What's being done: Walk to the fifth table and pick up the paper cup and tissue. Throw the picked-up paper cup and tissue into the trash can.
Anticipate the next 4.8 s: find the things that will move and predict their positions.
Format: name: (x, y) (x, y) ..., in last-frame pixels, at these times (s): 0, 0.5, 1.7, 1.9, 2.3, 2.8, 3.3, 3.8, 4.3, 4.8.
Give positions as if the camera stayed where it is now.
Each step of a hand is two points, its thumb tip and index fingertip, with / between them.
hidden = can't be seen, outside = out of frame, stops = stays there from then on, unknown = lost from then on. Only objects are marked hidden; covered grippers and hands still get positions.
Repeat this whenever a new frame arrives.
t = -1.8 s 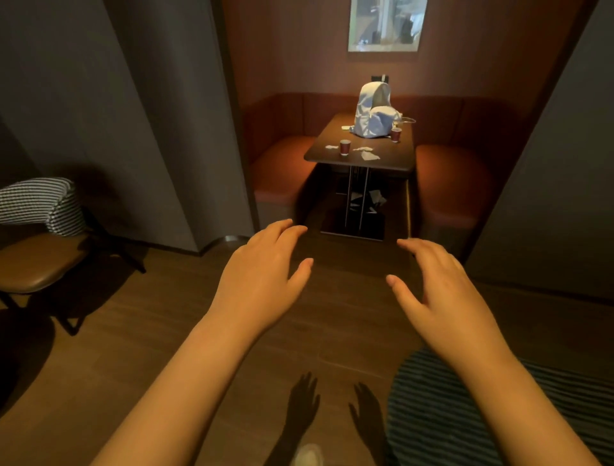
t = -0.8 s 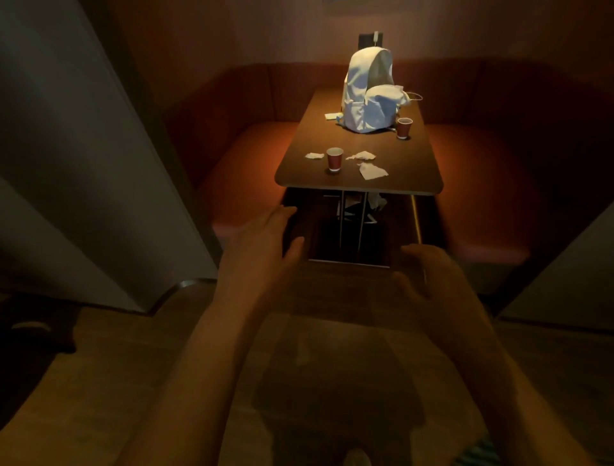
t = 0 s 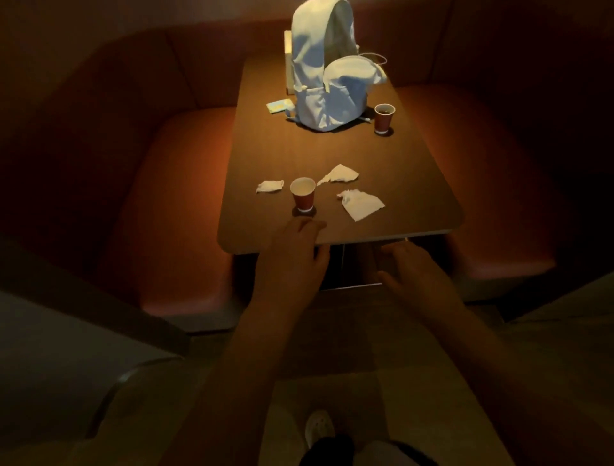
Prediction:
red paper cup: (303, 193) (303, 193) (327, 187) (363, 177) (449, 274) hidden hidden hidden hidden hidden
large white tissue: (360, 204) (360, 204) (353, 208) (377, 201) (433, 325) hidden hidden hidden hidden hidden
left hand: (326, 238)/(325, 212) (316, 191)/(314, 179) (314, 187)/(318, 184) (346, 175)/(351, 172) (404, 258)/(421, 263) unknown
right hand: (377, 271)/(382, 245) (359, 214)/(365, 202) (358, 209)/(358, 212) (379, 203)/(380, 202) (414, 327)/(434, 323) unknown

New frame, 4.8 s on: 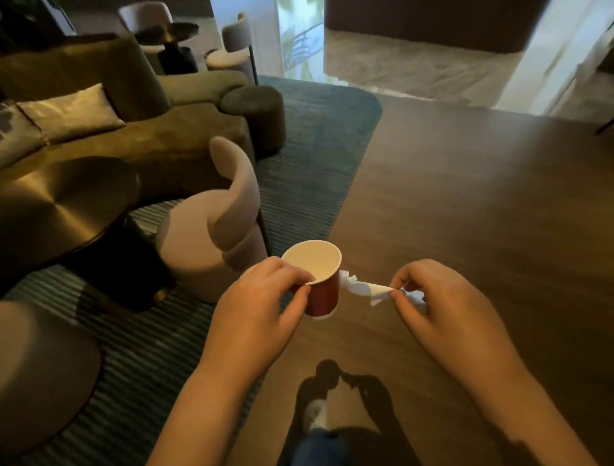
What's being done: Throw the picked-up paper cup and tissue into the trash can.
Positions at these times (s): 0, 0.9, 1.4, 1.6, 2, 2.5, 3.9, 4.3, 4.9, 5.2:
red paper cup: (315, 275) (380, 81) (365, 55) (368, 25) (371, 9) outside outside outside outside outside
large white tissue: (371, 290) (425, 51) (399, 35) (400, 1) outside outside outside outside outside outside
left hand: (309, 292)/(313, 281) (389, 64)/(388, 62) (369, 38)/(369, 35) (370, 12)/(370, 9) outside outside outside outside outside outside
right hand: (385, 299)/(384, 293) (431, 67)/(433, 66) (407, 48)/(408, 42) (406, 17)/(406, 13) (400, 5)/(401, 1) outside outside outside outside outside

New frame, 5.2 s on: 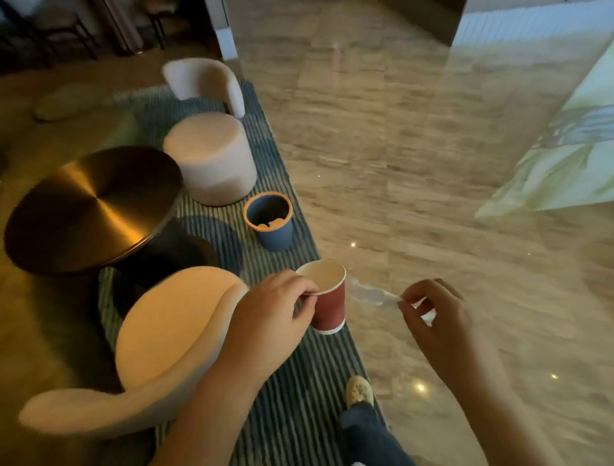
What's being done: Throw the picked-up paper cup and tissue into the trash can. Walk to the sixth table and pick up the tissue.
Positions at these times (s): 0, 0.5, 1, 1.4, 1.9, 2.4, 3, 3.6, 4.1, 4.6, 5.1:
red paper cup: (324, 295) (266, 191) (240, 161) (252, 191) (260, 215) (265, 225) (265, 225) hidden hidden hidden hidden
large white tissue: (374, 295) (298, 153) (259, 123) (266, 167) (268, 197) (265, 197) (265, 197) hidden hidden hidden hidden
left hand: (312, 299)/(315, 294) (259, 178)/(260, 173) (234, 147)/(234, 146) (248, 181)/(248, 180) (259, 209)/(259, 209) (259, 213)/(259, 213) (197, 114)/(182, 109) (104, 187)/(31, 208) unknown
right hand: (399, 305)/(401, 305) (320, 165)/(319, 161) (276, 132)/(274, 129) (276, 170)/(275, 170) (276, 198)/(277, 200) (272, 196)/(272, 198) (202, 105)/(197, 103) (99, 160)/(46, 143) unknown

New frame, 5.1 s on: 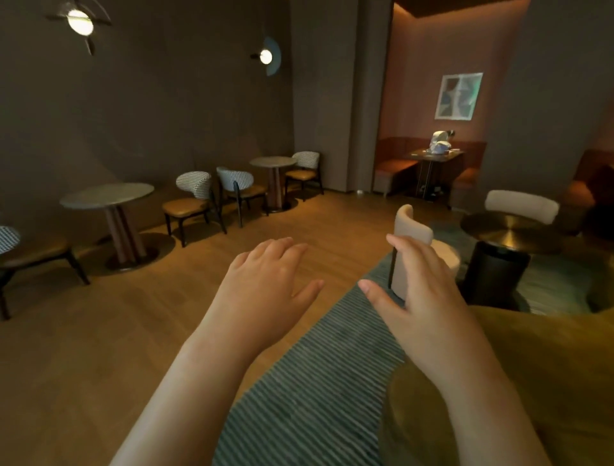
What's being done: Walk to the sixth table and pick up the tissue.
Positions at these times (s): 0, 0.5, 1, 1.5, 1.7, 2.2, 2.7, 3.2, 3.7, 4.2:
left hand: (327, 271)/(313, 226) (282, 183)/(277, 166) (315, 165)/(312, 153) (315, 158)/(313, 151) (310, 155)/(308, 149) (323, 150)/(323, 146) (345, 144)/(345, 139) (349, 141)/(349, 138) (362, 140)/(362, 138) (374, 137)/(374, 135)
right hand: (359, 278)/(383, 225) (303, 182)/(314, 161) (327, 169)/(336, 156) (326, 162)/(334, 154) (323, 158)/(329, 150) (335, 154)/(341, 148) (354, 146)/(359, 141) (359, 144)/(364, 141) (370, 143)/(374, 140) (381, 139)/(385, 137)

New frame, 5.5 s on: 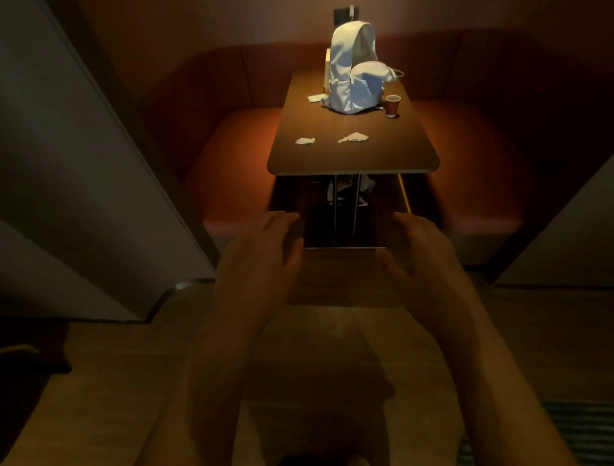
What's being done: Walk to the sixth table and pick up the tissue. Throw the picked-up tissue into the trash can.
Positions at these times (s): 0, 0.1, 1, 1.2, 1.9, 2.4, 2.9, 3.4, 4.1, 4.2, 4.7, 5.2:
torn pointed white tissue: (354, 137) (354, 137) (354, 137) (354, 137) (354, 137) (352, 142) (347, 152) (357, 137) (432, 166) (432, 182) (465, 400) outside
small crumpled white tissue: (304, 141) (304, 141) (304, 141) (304, 141) (304, 141) (308, 140) (310, 144) (332, 129) (428, 119) (437, 136) (545, 323) outside
left hand: (298, 239)/(294, 211) (301, 220)/(296, 197) (311, 107)/(310, 99) (310, 105)/(310, 99) (310, 132)/(309, 130) (306, 142)/(308, 140) (308, 144)/(309, 144) (326, 127)/(329, 127) (419, 118)/(426, 118) (428, 134)/(436, 134) (535, 303)/(552, 314) outside
right hand: (377, 249)/(393, 207) (368, 229)/(381, 194) (352, 109)/(358, 100) (353, 103)/(356, 96) (351, 135)/(355, 133) (353, 137)/(354, 138) (349, 148)/(350, 149) (358, 130)/(360, 132) (426, 163)/(429, 160) (423, 182)/(424, 177) (450, 393)/(446, 395) outside

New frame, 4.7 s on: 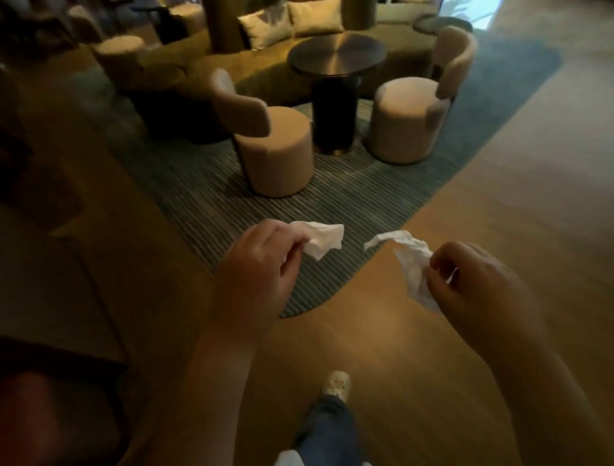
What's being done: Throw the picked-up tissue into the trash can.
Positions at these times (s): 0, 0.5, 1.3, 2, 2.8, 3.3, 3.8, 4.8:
torn pointed white tissue: (412, 262) (491, 157) (603, 50) outside outside outside outside outside
small crumpled white tissue: (320, 237) (447, 113) (561, 25) outside outside outside outside outside
left hand: (300, 251)/(303, 238) (429, 116)/(433, 112) (548, 29)/(550, 26) outside outside outside outside outside
right hand: (422, 270)/(425, 272) (499, 159)/(502, 160) (611, 50)/outside outside outside outside outside outside

